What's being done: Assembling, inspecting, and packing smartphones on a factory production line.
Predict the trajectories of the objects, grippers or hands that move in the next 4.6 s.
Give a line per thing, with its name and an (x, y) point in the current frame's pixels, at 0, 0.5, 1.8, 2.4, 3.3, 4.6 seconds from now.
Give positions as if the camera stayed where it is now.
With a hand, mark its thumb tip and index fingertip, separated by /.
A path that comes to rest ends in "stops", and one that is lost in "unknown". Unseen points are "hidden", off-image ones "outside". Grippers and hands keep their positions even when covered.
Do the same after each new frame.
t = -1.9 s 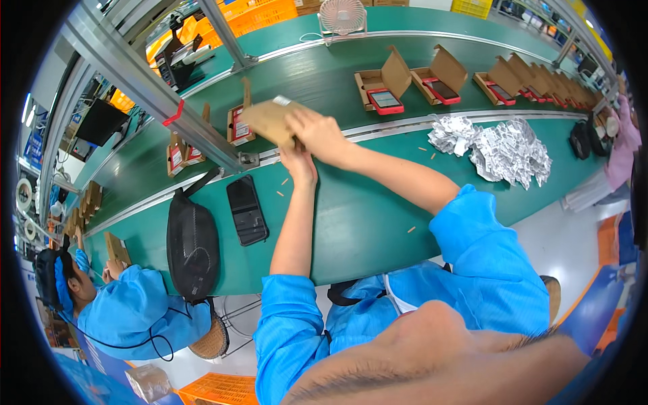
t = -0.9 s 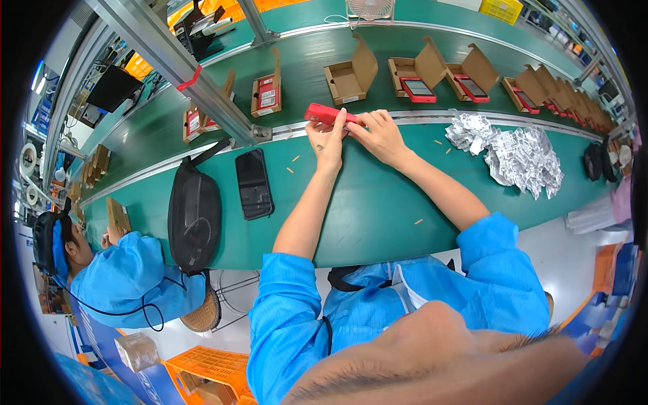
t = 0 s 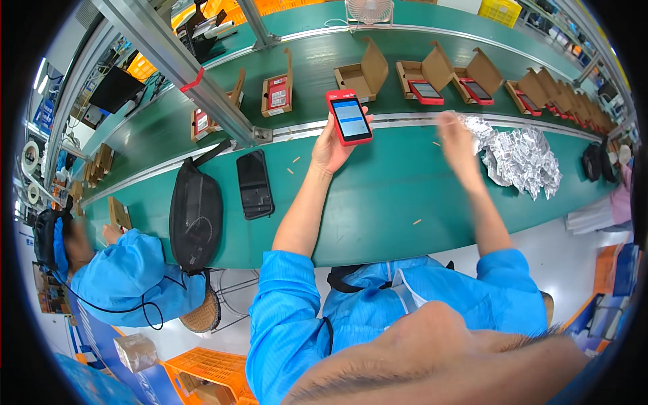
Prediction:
red smartphone: (348, 117) (368, 88) stops
red smartphone: (276, 94) (276, 94) (287, 115) (295, 115) (326, 114) (364, 87)
red smartphone: (217, 110) (217, 110) (217, 110) (217, 110) (217, 110) (253, 98)
brown cardboard box: (234, 96) (234, 96) (234, 96) (234, 96) (234, 96) (247, 92)
left hand: (331, 113)/(353, 100) (313, 112)/(317, 107) (297, 111)/(298, 111) (308, 107)/(300, 116) (308, 110)/(333, 99) (275, 115)/(272, 108)
right hand: (440, 124)/(440, 117) (378, 93)/(373, 104) (341, 109)/(340, 101) (327, 129)/(324, 124) (460, 114)/(468, 106) (288, 101)/(283, 87)

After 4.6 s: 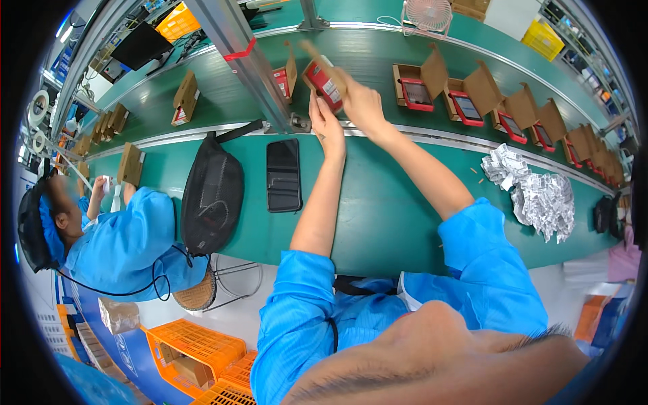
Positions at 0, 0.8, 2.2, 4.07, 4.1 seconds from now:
red smartphone: (416, 94) (416, 94) (416, 94) (424, 136) (424, 136)
red smartphone: (323, 84) (357, 108) (390, 120) (417, 88) (417, 88)
brown cardboard box: (327, 78) (475, 93) stops
left hand: (323, 102)/(320, 93) (353, 101)/(344, 102) (363, 106)/(392, 101) (415, 138)/(419, 123) (415, 138)/(419, 123)
right hand: (342, 91)/(339, 74) (388, 114)/(390, 105) (515, 152)/(526, 164) (440, 156)/(429, 157) (440, 157)/(428, 157)

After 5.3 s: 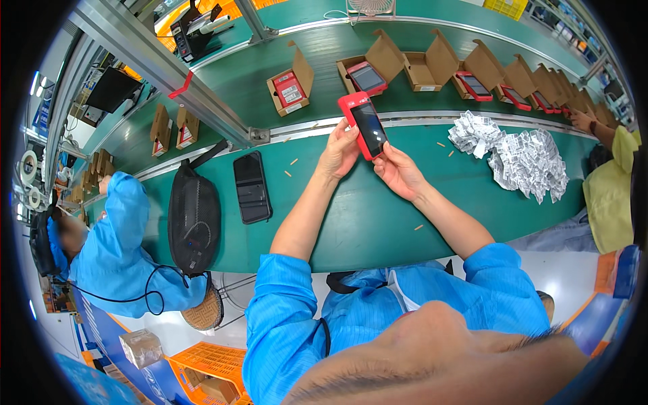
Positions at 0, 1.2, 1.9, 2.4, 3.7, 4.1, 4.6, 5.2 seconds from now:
red smartphone: (363, 126) (482, 88) stops
red smartphone: (367, 78) (359, 120) (365, 123) (366, 124) (449, 84) stops
red smartphone: (289, 90) (289, 90) (289, 90) (289, 90) hidden (314, 116) (316, 119) (325, 121)
brown cardboard box: (292, 85) (292, 85) (292, 85) (292, 85) (283, 110) (351, 77) (354, 82) (354, 82)
left hand: (357, 125)/(364, 113) (345, 117)/(359, 108) (347, 120)/(360, 111) unknown
right hand: (388, 142)/(377, 144) (388, 129)/(378, 135) (389, 139)/(377, 145) (389, 139)/(374, 144) (327, 113)/(320, 102) (375, 84)/(372, 87) (353, 133)/(352, 131) (349, 135)/(348, 139)

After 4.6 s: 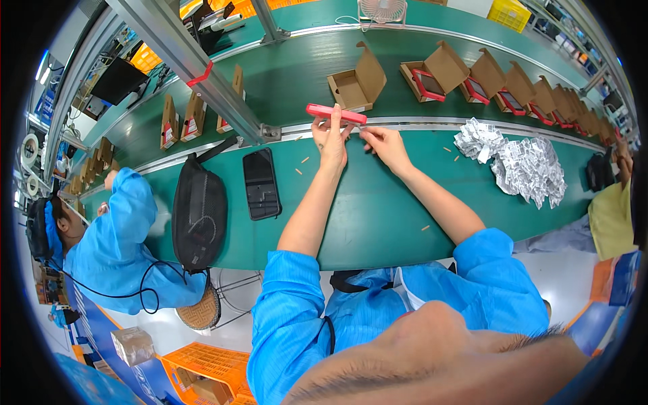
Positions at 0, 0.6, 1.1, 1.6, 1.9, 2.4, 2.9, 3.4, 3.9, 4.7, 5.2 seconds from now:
red smartphone: (336, 114) (346, 116) (362, 119) (366, 116) (374, 119) (411, 91) stops
red smartphone: (224, 122) (224, 122) (224, 122) (224, 122) (224, 122) (224, 122) (326, 94) (322, 104) (318, 112) (308, 120) (318, 120)
brown cardboard box: (230, 106) (230, 106) (230, 106) (230, 106) (230, 106) (230, 106) (328, 89) (307, 100) (352, 85) (366, 85) (366, 85)
left hand: (338, 108)/(327, 111) (347, 112)/(324, 111) (334, 111)/(361, 102) (333, 111)/(362, 103) (343, 113)/(370, 105) (324, 109)/(322, 100) (340, 96)/(331, 91) (307, 115)/(313, 104) (297, 114)/(312, 107) (317, 112)/(303, 120) (321, 112)/(312, 121)
right hand: (363, 134)/(362, 132) (360, 136)/(358, 140) (491, 129)/(506, 137) (484, 133)/(501, 143) (411, 139)/(406, 143) (392, 120)/(385, 129) (354, 134)/(361, 121) (333, 115)/(325, 94) (362, 100)/(361, 98) (338, 133)/(337, 126) (342, 136)/(342, 132)

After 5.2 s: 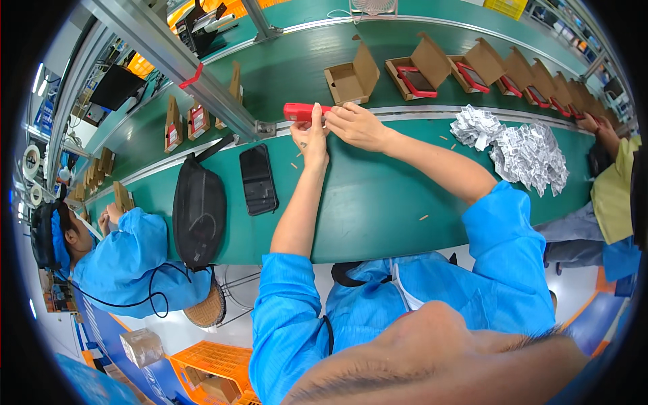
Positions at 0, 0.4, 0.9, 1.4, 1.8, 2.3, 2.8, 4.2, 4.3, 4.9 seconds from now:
red smartphone: (416, 82) (416, 82) (416, 82) (426, 93) (395, 134) (394, 136) (396, 135) (481, 84) (478, 80) (440, 90)
red smartphone: (308, 112) (328, 106) (372, 87) (423, 86) stops
left hand: (316, 106)/(308, 115) (308, 103)/(325, 103) (345, 84)/(365, 83) (387, 130)/(388, 122) (394, 139)/(400, 121) (393, 147)/(399, 121) (392, 145)/(399, 123) (388, 132)/(394, 119) (390, 131)/(396, 119) (310, 116)/(308, 111)
right hand: (338, 128)/(337, 124) (430, 119)/(434, 116) (454, 101)/(462, 99) (442, 105)/(429, 111) (417, 147)/(405, 156) (414, 153)/(400, 163) (414, 152)/(400, 163) (487, 100)/(480, 120) (485, 84)/(481, 98) (363, 116)/(373, 117)

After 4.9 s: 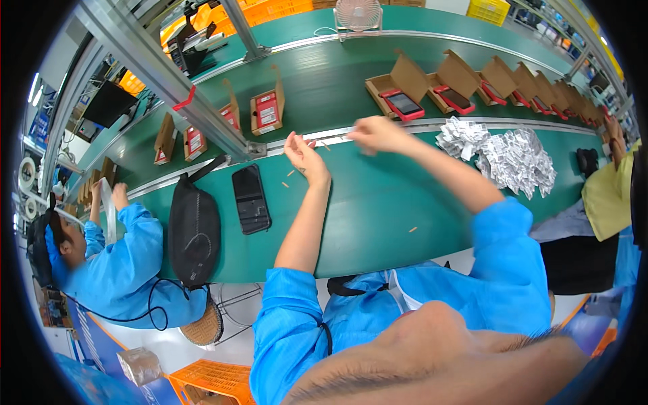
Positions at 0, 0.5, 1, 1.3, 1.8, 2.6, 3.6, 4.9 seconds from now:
red smartphone: (265, 110) (292, 119) (315, 127) (316, 130) (316, 131) (321, 130) (367, 96) (384, 95)
brown cardboard box: (268, 105) (275, 107) (348, 87) (355, 87) stops
red smartphone: (229, 118) (229, 118) (229, 118) (229, 118) (229, 118) (229, 118) (229, 118) (292, 125)
brown cardboard box: (231, 111) (231, 111) (231, 111) (231, 111) (231, 111) (231, 111) (231, 111) (319, 95)
left hand: (299, 135)/(297, 131) (277, 138)/(280, 130) (297, 124)/(309, 111) (322, 124)/(318, 124) (322, 124)/(310, 128) (326, 128)/(307, 127) (316, 125)/(329, 119) (283, 124)/(294, 115)
right hand: (350, 134)/(360, 134) (298, 119)/(295, 112) (366, 89)/(364, 91) (365, 130)/(363, 124) (341, 140)/(339, 142) (351, 161)/(351, 166) (378, 102)/(373, 108) (346, 102)/(346, 104)

